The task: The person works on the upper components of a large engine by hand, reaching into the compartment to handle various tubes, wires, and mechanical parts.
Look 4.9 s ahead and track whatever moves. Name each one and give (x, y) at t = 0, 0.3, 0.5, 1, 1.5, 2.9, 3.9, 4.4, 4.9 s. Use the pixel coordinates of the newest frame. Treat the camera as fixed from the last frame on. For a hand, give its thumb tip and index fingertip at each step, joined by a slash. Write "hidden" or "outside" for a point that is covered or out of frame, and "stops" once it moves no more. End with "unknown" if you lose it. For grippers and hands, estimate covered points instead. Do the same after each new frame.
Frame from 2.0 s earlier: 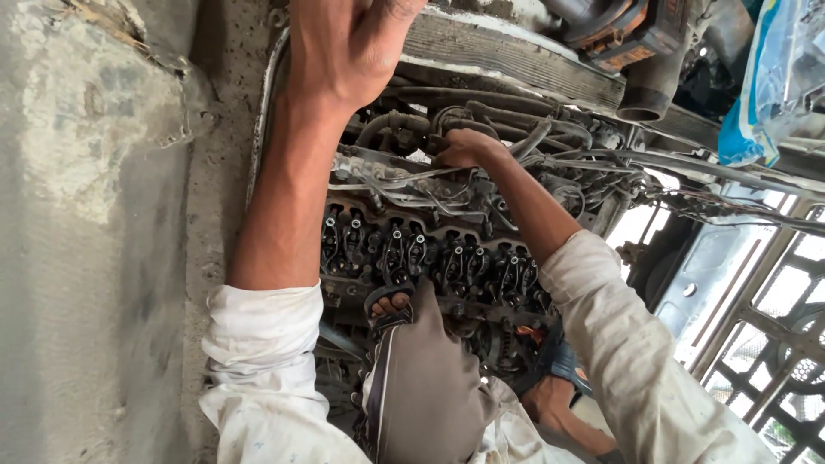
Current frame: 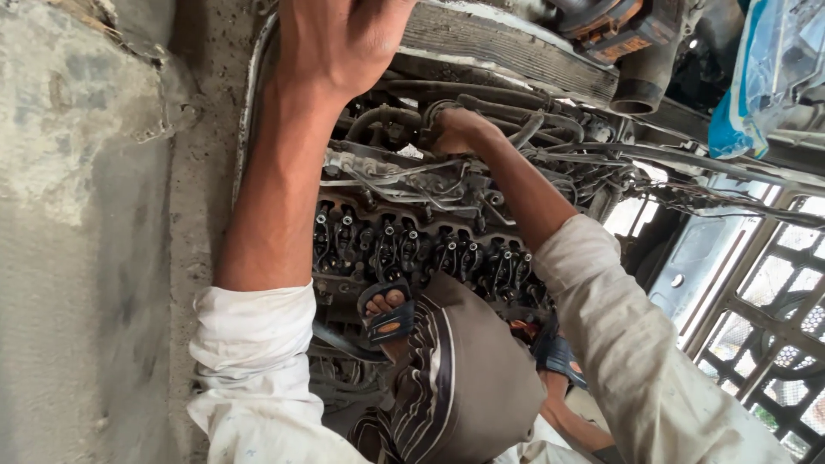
right hand: (436, 153)/(439, 140) (426, 162)/(431, 155) (433, 159)/(430, 151) (430, 160)/(427, 155) (414, 141)/(421, 140) (538, 140)/(536, 143) outside unknown

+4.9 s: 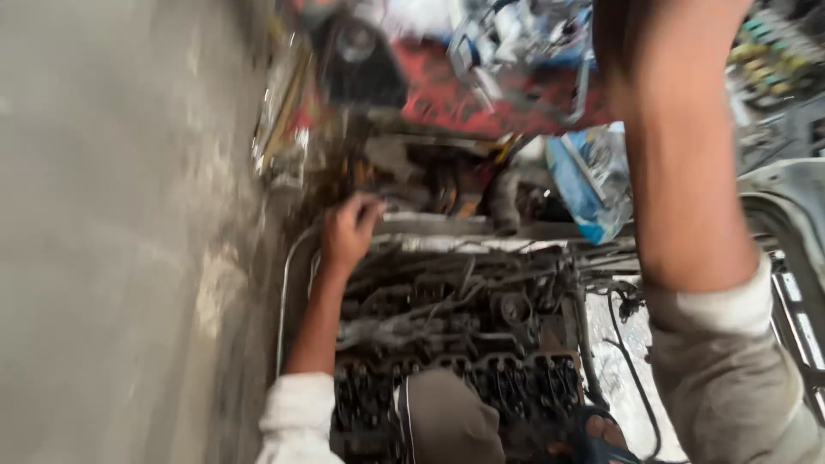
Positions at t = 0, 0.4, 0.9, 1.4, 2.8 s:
silver ring wrench: (468, 127) (482, 189) (422, 271) hidden hidden
left hand: (381, 205)/(379, 202) (383, 190)/(375, 189) stops
right hand: (491, 9)/(491, 20) (492, 160)/(470, 181) (425, 279)/(440, 278) (428, 289)/(427, 282) (429, 287)/(433, 276)

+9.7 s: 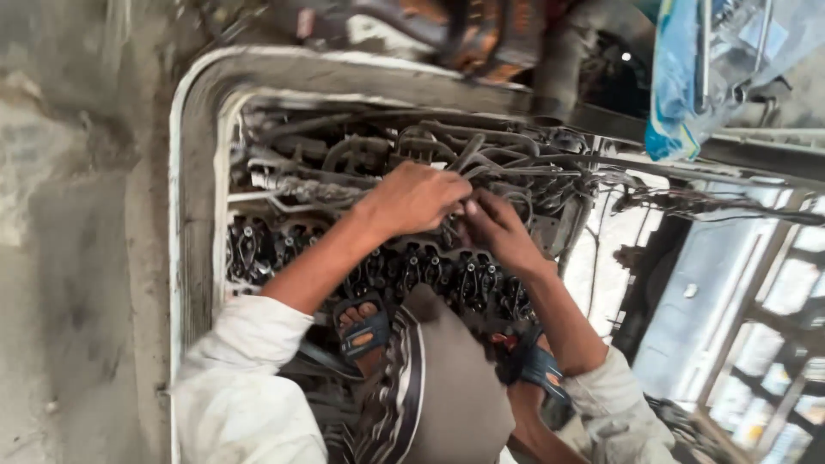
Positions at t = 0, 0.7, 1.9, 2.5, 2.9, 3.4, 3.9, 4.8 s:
left hand: (458, 205)/(459, 199) (370, 169)/(371, 159) (369, 172)/(358, 169) (369, 171)/(365, 163) (372, 173)/(366, 163) (371, 173)/(368, 167) (374, 172)/(370, 165) (465, 185)/(451, 175)
right hand: (475, 204)/(461, 214) (473, 243)/(466, 248) (463, 235)/(456, 246) (464, 236)/(456, 247) (463, 236)/(456, 249) (464, 233)/(457, 246) (463, 230)/(457, 245) (475, 224)/(473, 225)

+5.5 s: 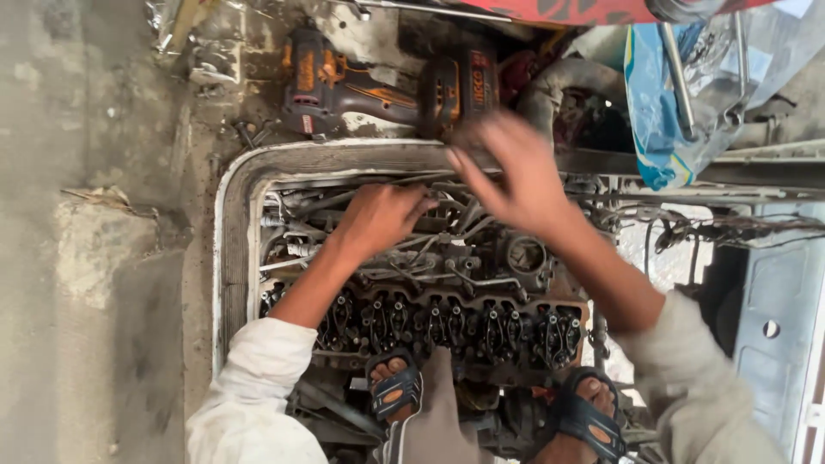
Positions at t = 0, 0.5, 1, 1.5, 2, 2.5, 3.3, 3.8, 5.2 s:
small silver wrench: hidden hidden hidden (435, 233) hidden hidden hidden (360, 200) hidden
left hand: (435, 204)/(421, 202) (441, 218)/(417, 217) (441, 202)/(429, 193) (423, 192)/(437, 178) (425, 202)/(434, 182) (432, 199)/(437, 186) (437, 193)/(440, 189) (447, 189)/(446, 191) (438, 189)/(436, 187)

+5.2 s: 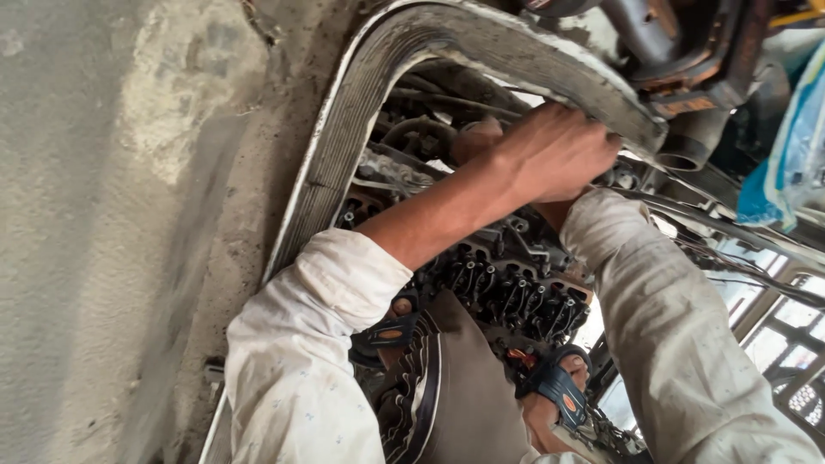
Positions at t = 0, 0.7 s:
left hand: (584, 142)/(579, 137) (564, 142)/(570, 138)

